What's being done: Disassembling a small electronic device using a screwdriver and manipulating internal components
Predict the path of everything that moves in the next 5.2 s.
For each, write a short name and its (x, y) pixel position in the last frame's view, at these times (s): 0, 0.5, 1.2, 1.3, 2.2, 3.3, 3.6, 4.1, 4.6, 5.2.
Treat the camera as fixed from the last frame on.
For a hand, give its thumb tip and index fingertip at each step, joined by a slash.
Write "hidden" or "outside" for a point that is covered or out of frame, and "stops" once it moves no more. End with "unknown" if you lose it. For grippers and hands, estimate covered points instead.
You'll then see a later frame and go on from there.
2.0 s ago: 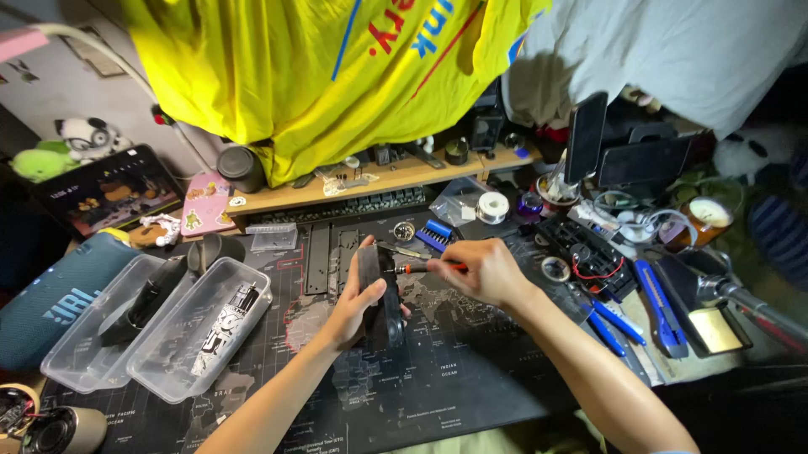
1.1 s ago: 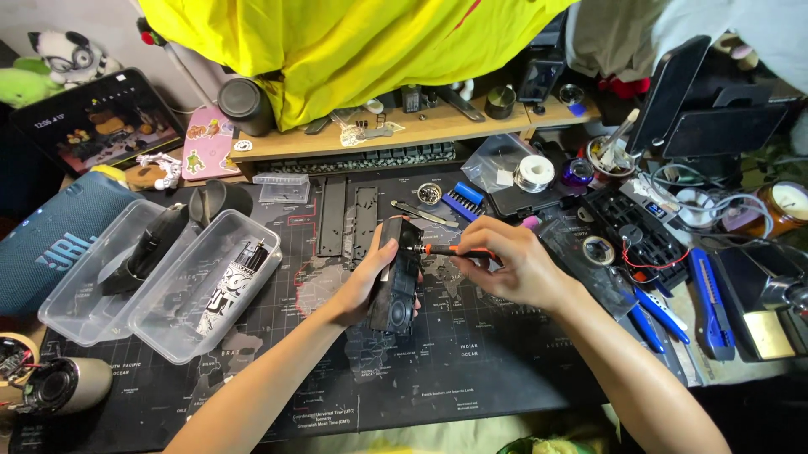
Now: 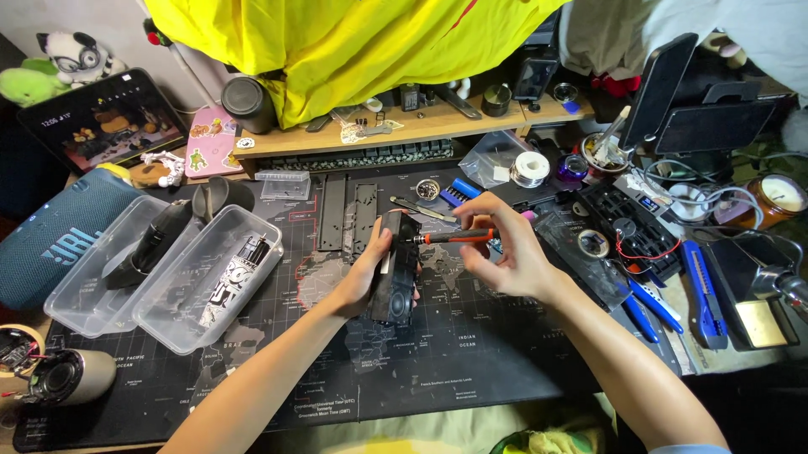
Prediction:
orange and black screwdriver: (453, 237) (455, 236) (455, 240) (453, 240) (454, 241) (458, 240) (460, 239) (471, 228) (456, 230) (455, 228)
right hand: (464, 245)/(456, 215) (462, 239)/(456, 216) (457, 239)/(446, 218) (456, 242)/(445, 219) (459, 243)/(448, 221) (471, 240)/(456, 214) (465, 233)/(460, 211) (477, 221)/(473, 191) (468, 220)/(471, 211) (464, 215)/(470, 209)

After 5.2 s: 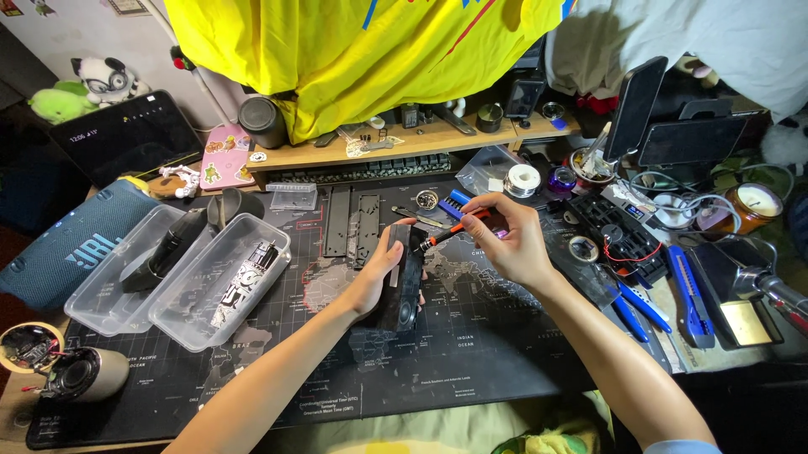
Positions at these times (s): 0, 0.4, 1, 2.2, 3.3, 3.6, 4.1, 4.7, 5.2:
black rectangular speaker module: (401, 276) (403, 276) (405, 279) (427, 295) (451, 316) stops
orange and black screwdriver: (452, 230) (453, 231) (469, 217) (462, 214) (464, 206) (461, 207) (472, 204) (450, 236) (449, 236)
left hand: (401, 241)/(416, 222) (402, 240)/(417, 221) (406, 244)/(415, 228) (410, 302)/(422, 246) (364, 218)/(364, 211) (366, 211)/(363, 207) (392, 263)/(405, 232) (417, 318)/(422, 273) (416, 311)/(422, 274)
right hand: (461, 218)/(465, 212) (462, 217)/(467, 216) (485, 194)/(486, 199) (482, 192)/(481, 207) (478, 197)/(478, 199) (475, 197)/(476, 198) (482, 196)/(488, 183) (453, 225)/(465, 192) (450, 230)/(460, 198)

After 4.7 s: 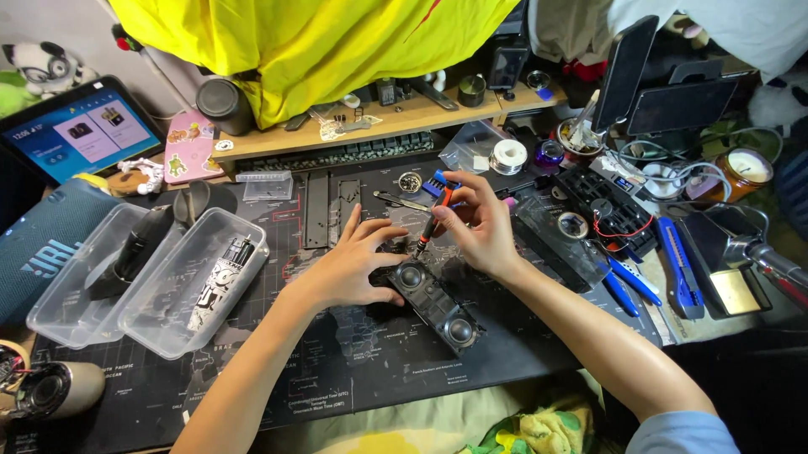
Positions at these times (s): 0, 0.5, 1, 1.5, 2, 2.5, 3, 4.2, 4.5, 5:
black rectangular speaker module: (436, 304) (435, 305) (436, 305) (433, 305) (435, 302) (436, 302) (435, 303) (361, 269) stops
orange and black screwdriver: (433, 222) (431, 223) (426, 232) (403, 244) (409, 238) (413, 237) (417, 232) (422, 223) stops
left hand: (403, 308)/(406, 261) (402, 301)/(407, 262) (398, 297)/(407, 261) (395, 297)/(405, 264) (394, 296)/(404, 262) (392, 294)/(404, 263) (405, 307)/(409, 260) (369, 218)/(383, 220) (370, 218)/(379, 225) (370, 219)/(378, 225)
right hand: (435, 210)/(446, 174) (432, 216)/(441, 182) (425, 234)/(428, 199) (400, 248)/(394, 231) (401, 244)/(394, 214) (406, 246)/(406, 208) (412, 247)/(412, 196) (425, 222)/(426, 234) (426, 230)/(424, 232) (423, 232)/(424, 230)

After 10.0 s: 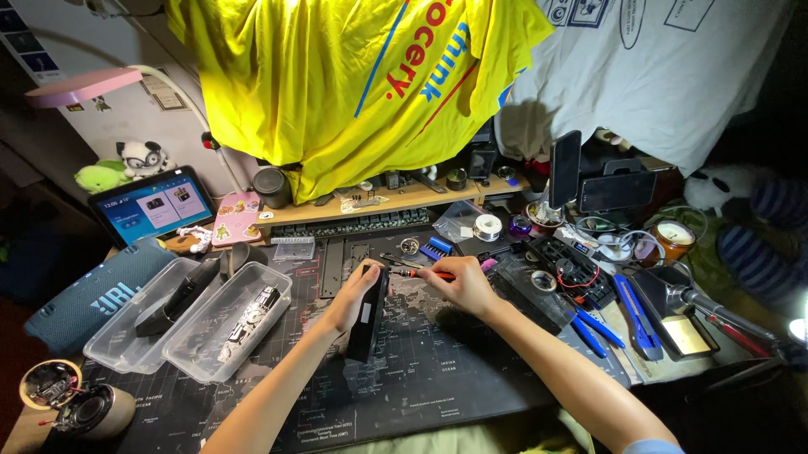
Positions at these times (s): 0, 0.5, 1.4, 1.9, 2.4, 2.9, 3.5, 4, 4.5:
right hand: (420, 274)/(427, 282) (415, 281)/(423, 271) (415, 281)/(421, 271) (417, 277)/(422, 273) (418, 274)/(419, 277) (415, 282)/(417, 267) (417, 280)/(416, 269) (422, 271)/(417, 282) (414, 275)/(413, 267)

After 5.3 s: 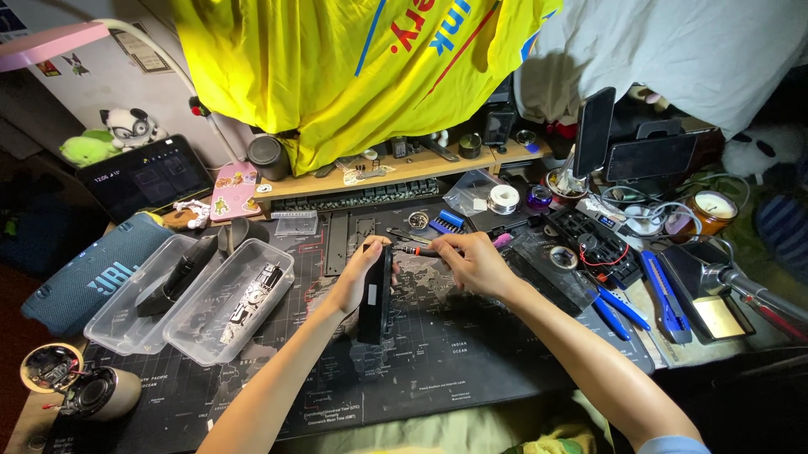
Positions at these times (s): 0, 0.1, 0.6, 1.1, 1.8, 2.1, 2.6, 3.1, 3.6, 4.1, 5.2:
black rectangular speaker module: (375, 295) (376, 295) (376, 296) (375, 296) (376, 296) (377, 296) (377, 296) (376, 294) (387, 296) (405, 297) (406, 355)
orange and black screwdriver: (428, 252) (428, 252) (431, 252) (430, 253) (431, 253) (430, 252) (431, 252) (432, 251) (443, 226) (439, 228) hidden
left hand: (379, 243)/(390, 247) (380, 243)/(392, 248) (380, 243)/(391, 247) (379, 243)/(390, 248) (380, 245)/(391, 248) (381, 245)/(392, 248) (381, 245)/(392, 249) (379, 243)/(391, 248) (393, 251)/(399, 244) (388, 249)/(407, 245) (447, 304)/(446, 316)
right hand: (434, 242)/(433, 264) (435, 245)/(433, 261) (427, 261)/(425, 242) (424, 262)/(423, 247) (427, 259)/(424, 246) (430, 251)/(431, 265) (428, 262)/(428, 244) (430, 257)/(432, 254) (448, 230)/(438, 226) (446, 234)/(430, 232) (418, 256)/(412, 245)

